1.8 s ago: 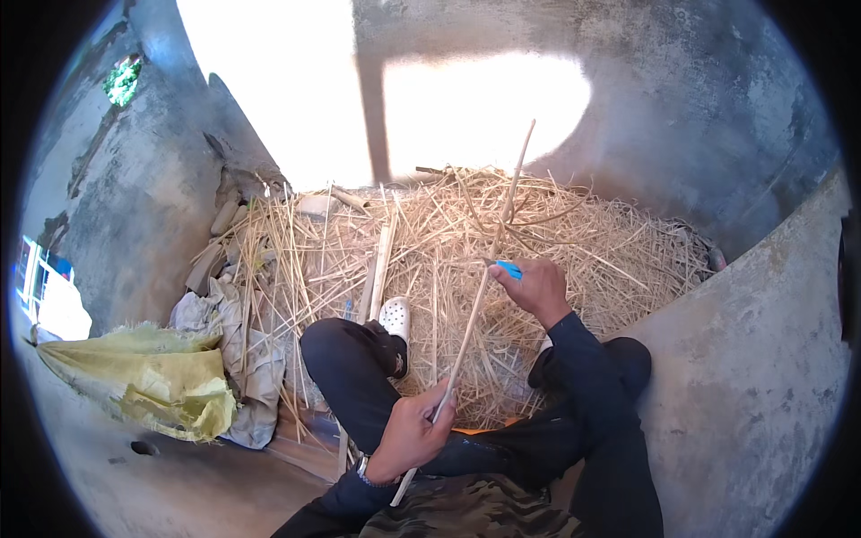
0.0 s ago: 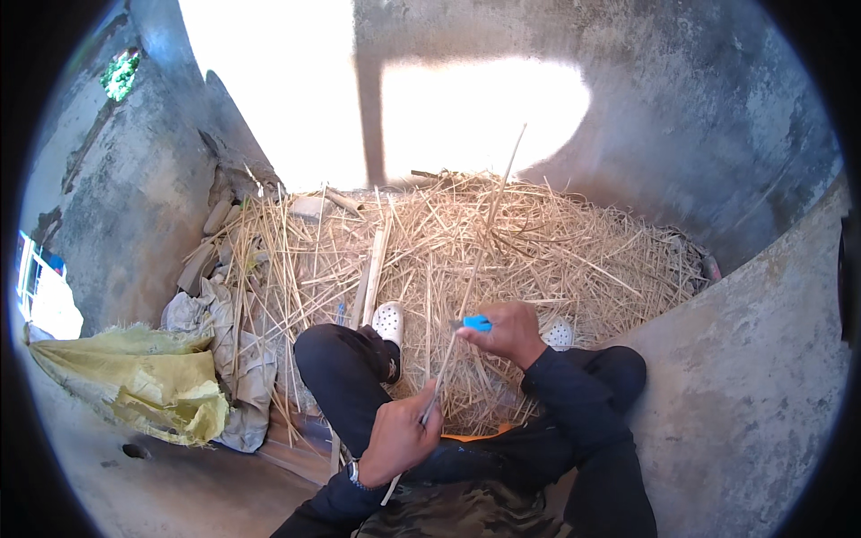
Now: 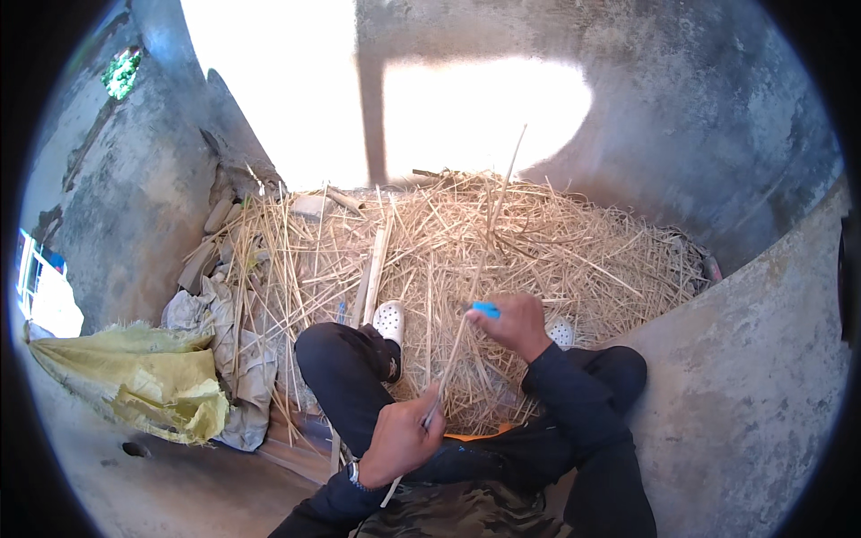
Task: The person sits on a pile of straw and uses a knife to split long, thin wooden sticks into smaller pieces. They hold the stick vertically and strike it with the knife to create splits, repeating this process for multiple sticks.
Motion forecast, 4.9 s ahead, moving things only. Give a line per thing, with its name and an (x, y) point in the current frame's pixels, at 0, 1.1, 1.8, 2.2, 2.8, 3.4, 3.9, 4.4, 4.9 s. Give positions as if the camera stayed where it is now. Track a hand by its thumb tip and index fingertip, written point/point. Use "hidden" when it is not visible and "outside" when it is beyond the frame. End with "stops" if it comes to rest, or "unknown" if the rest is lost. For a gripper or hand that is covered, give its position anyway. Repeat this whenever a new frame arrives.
long thin bamboo stick: (470, 299) (468, 286) (479, 299) (484, 315) (475, 293) (477, 294) (479, 312) (480, 292) (496, 302)
blue utility knife: (483, 309) (479, 320) (506, 282) (527, 269) (479, 329) (489, 308) (520, 268) (484, 333) (523, 279)
left hand: (438, 413)/(443, 388) (441, 390)/(440, 362) (447, 409)/(449, 382) (448, 414)/(452, 384) (445, 398)/(447, 367) (442, 404)/(443, 373) (442, 421)/(443, 389) (454, 395)/(460, 368) (461, 416)/(463, 385)
right hand: (470, 315)/(502, 317) (459, 339)/(495, 332) (490, 286)/(517, 292) (510, 260)/(531, 289) (463, 338)/(496, 336) (469, 323)/(499, 322) (502, 268)/(526, 290) (466, 346)/(500, 341) (502, 285)/(532, 296)

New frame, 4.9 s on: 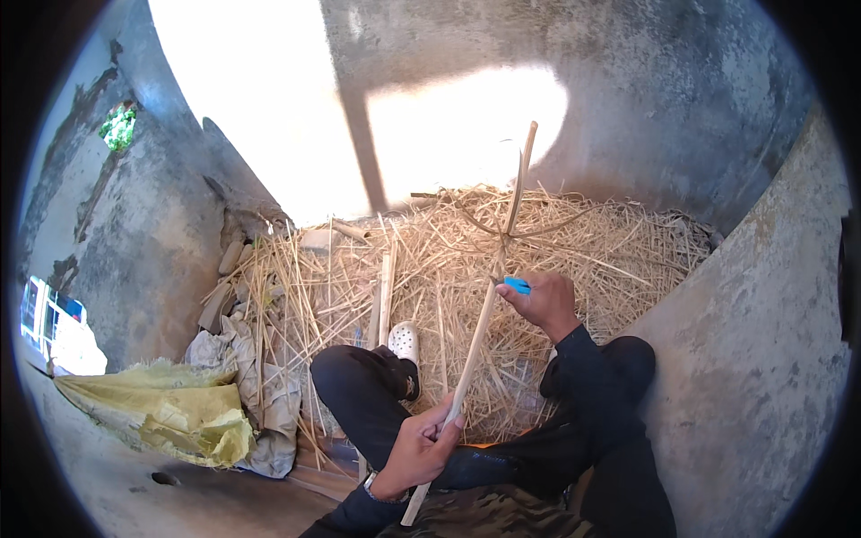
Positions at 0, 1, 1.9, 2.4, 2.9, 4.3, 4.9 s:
long thin bamboo stick: (486, 309) (468, 310) (477, 320) (467, 312) (471, 313) (465, 306) (479, 319)
blue utility knife: (514, 285) (475, 355) (517, 279) (492, 338) (491, 329) (487, 330) (512, 291)
left hand: (463, 421)/(464, 392) (447, 401)/(453, 375) (451, 426)/(461, 403) (448, 406)/(452, 376) (446, 402)/(461, 380) (449, 408)/(449, 374) (455, 433)/(455, 393)
right hand: (493, 294)/(527, 300) (461, 357)/(496, 351) (501, 282)/(531, 290) (477, 341)/(511, 341) (471, 344)/(508, 338) (469, 344)/(501, 339) (490, 304)/(516, 309)

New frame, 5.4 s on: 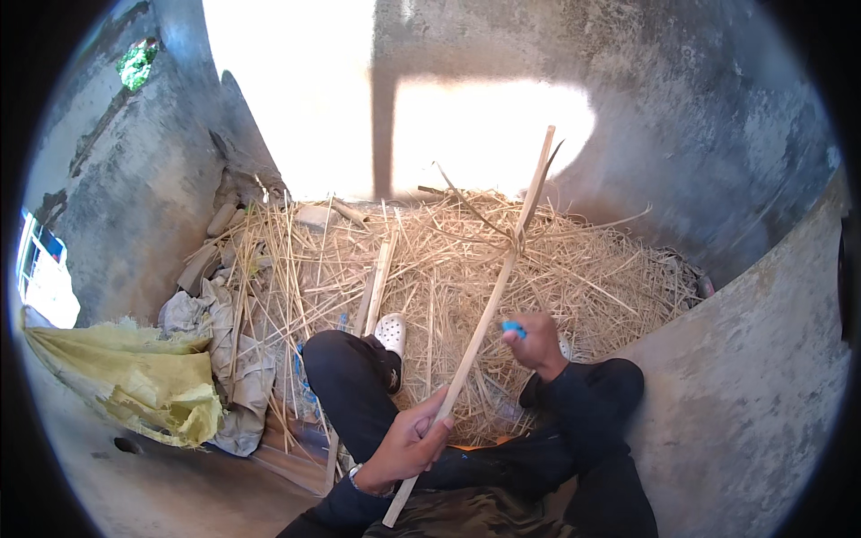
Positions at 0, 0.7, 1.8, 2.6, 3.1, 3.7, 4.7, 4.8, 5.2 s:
blue utility knife: (513, 328) (511, 316) (503, 332) (483, 355) (504, 314) (489, 355) (517, 306) (482, 362) (518, 296)
right hand: (498, 333)/(519, 336) (495, 322)/(508, 327) (492, 329)/(508, 341) (471, 359)/(491, 353) (487, 320)/(515, 325) (482, 355)/(505, 354) (501, 313)/(523, 321) (474, 358)/(502, 352) (501, 298)/(529, 304)

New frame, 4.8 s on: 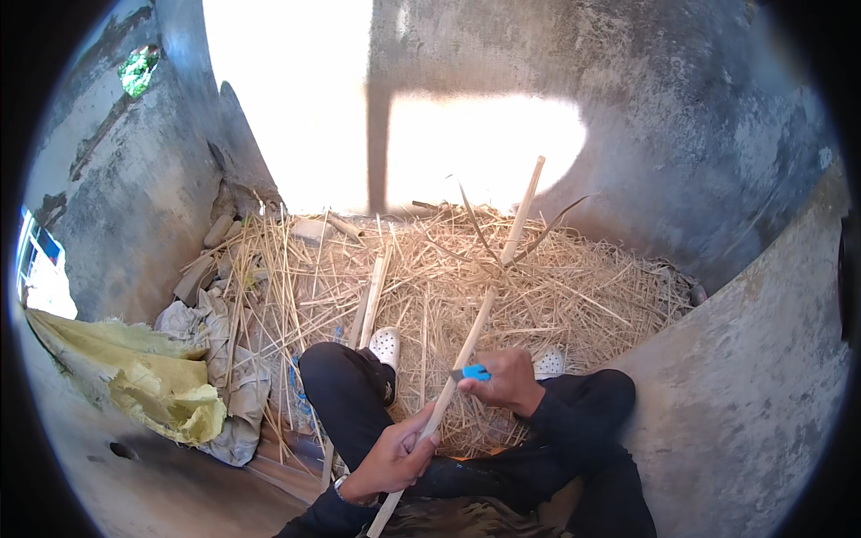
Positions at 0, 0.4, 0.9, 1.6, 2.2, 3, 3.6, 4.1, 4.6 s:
long thin bamboo stick: (474, 334) (476, 329) (462, 320) (485, 316) (485, 326) (455, 331) (470, 329) (467, 323) (473, 332)
blue utility knife: (474, 373) (508, 308) (507, 312) (506, 318) (514, 308) (513, 318) (482, 339) (488, 318) (508, 300)
left hand: (439, 441)/(441, 402) (442, 439)/(444, 401) (438, 420)/(436, 386) (449, 419)/(450, 385) (442, 428)/(445, 394) (430, 413)/(432, 383) (443, 421)/(443, 385) (441, 423)/(439, 386) (439, 441)/(438, 404)
right hand: (465, 368)/(493, 363) (491, 310)/(519, 316) (487, 317)/(502, 338) (477, 338)/(502, 340) (495, 315)/(518, 326) (494, 313)/(511, 338) (462, 351)/(479, 350) (469, 327)/(495, 333) (491, 300)/(512, 312)

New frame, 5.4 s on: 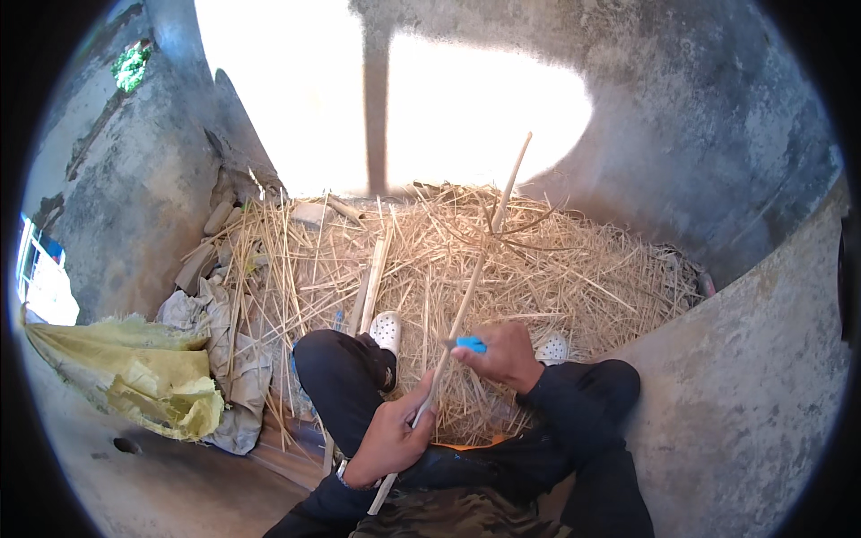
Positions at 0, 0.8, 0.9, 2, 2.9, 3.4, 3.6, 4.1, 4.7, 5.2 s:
long thin bamboo stick: (465, 304) (474, 309) (476, 306) (479, 316) (486, 309) (486, 315) (493, 323) (448, 302) (411, 209) (448, 194)
blue utility knife: (468, 344) (510, 292) (502, 307) (488, 326) (498, 325) (519, 293) (526, 289) (507, 318) (615, 419) hidden
left hand: (431, 411)/(433, 371) (428, 419)/(431, 379) (426, 417)/(430, 376) (429, 438)/(437, 393) (437, 421)/(449, 378) (431, 433)/(445, 389) (432, 444)/(446, 398) (420, 397)/(423, 357) (383, 210)/(433, 202) (450, 152)/(450, 159)
right hand: (452, 349)/(486, 348) (490, 297)/(510, 309) (482, 311)/(506, 319) (470, 330)/(496, 331) (478, 332)/(508, 336) (499, 298)/(526, 311) (504, 302)/(525, 300) (493, 318)/(515, 333) (607, 409)/(603, 419) (523, 485)/(523, 486)

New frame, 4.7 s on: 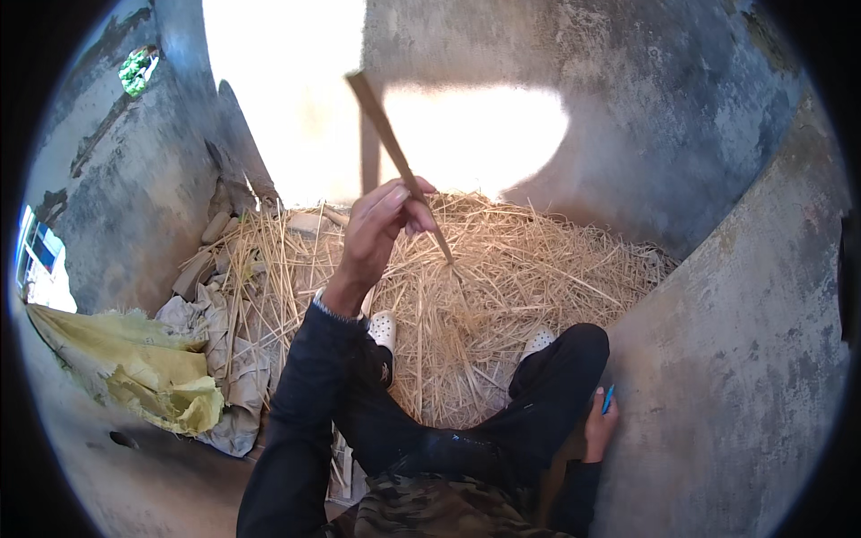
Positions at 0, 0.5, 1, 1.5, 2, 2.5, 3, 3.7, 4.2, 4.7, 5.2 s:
long thin bamboo stick: (414, 188) (442, 186) (438, 195) (430, 190) (430, 181) (425, 183) (442, 174) (449, 183) (449, 169) (448, 181) (459, 175)
steel machete with wooden handle: hidden hidden hidden hidden (595, 319) (549, 202) (508, 303) (489, 284) (479, 321) (472, 325) (482, 303)
left hand: (394, 187)/(431, 186) (443, 150)/(443, 158) (414, 85)/(428, 98) (366, 62)/(379, 110) (398, 69)/(399, 104) (401, 68)/(402, 101) (433, 69)/(427, 99) (437, 78)/(435, 105) (434, 73)/(433, 100) (432, 82)/(426, 112) (444, 74)/(436, 101)
right hand: (599, 389)/(597, 401) (523, 482)/(523, 483) (521, 484)/(520, 485) (532, 486)/(530, 485) (557, 385)/(558, 385) (478, 299)/(485, 298) (487, 350)/(494, 351) (495, 311)/(495, 310) (471, 350)/(474, 348) (470, 347)/(474, 344) (479, 336)/(486, 327)

